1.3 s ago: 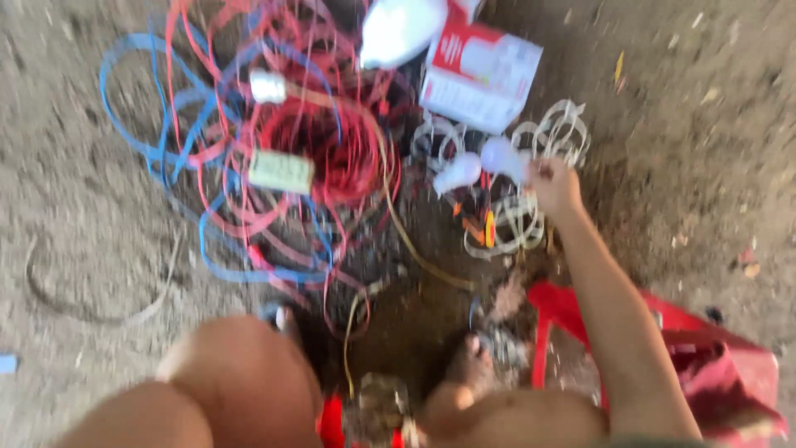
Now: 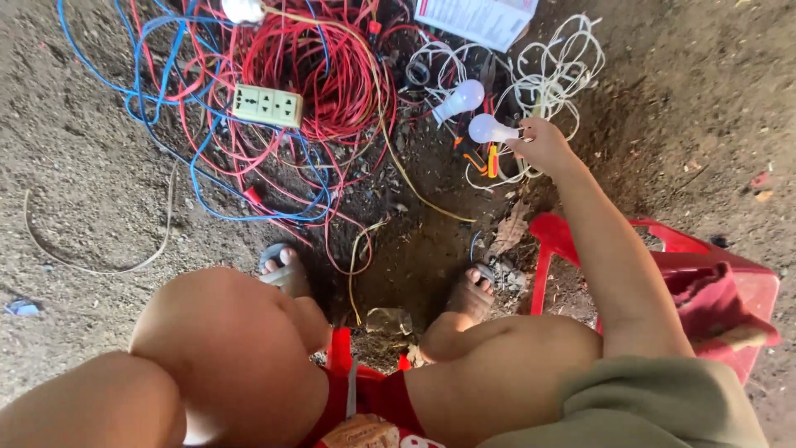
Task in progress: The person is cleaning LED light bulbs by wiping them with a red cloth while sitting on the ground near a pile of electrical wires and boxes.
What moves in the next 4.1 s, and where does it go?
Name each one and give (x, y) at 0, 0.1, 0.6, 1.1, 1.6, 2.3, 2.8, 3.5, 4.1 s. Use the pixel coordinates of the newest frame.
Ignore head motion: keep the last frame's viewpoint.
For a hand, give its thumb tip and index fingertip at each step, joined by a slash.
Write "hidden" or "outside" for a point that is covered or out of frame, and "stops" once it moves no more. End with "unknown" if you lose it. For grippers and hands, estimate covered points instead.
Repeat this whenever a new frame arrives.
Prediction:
small white LED bulb: (491, 129) (489, 122) (501, 95) (503, 109) (506, 122) stops
yellow-orange screwdriver: (493, 161) (493, 161) (493, 161) (493, 161) hidden hidden (489, 177) (489, 175) (512, 161)
left hand: (252, 344)/(280, 328) (175, 356)/(223, 327) unknown
right hand: (509, 144)/(525, 125) (507, 144)/(525, 121) (514, 139)/(537, 102) (451, 277)/(475, 238) (334, 193)/(343, 165) (454, 162)/(468, 150) (487, 203)/(502, 202) (490, 194)/(500, 202) (515, 178)/(531, 175)

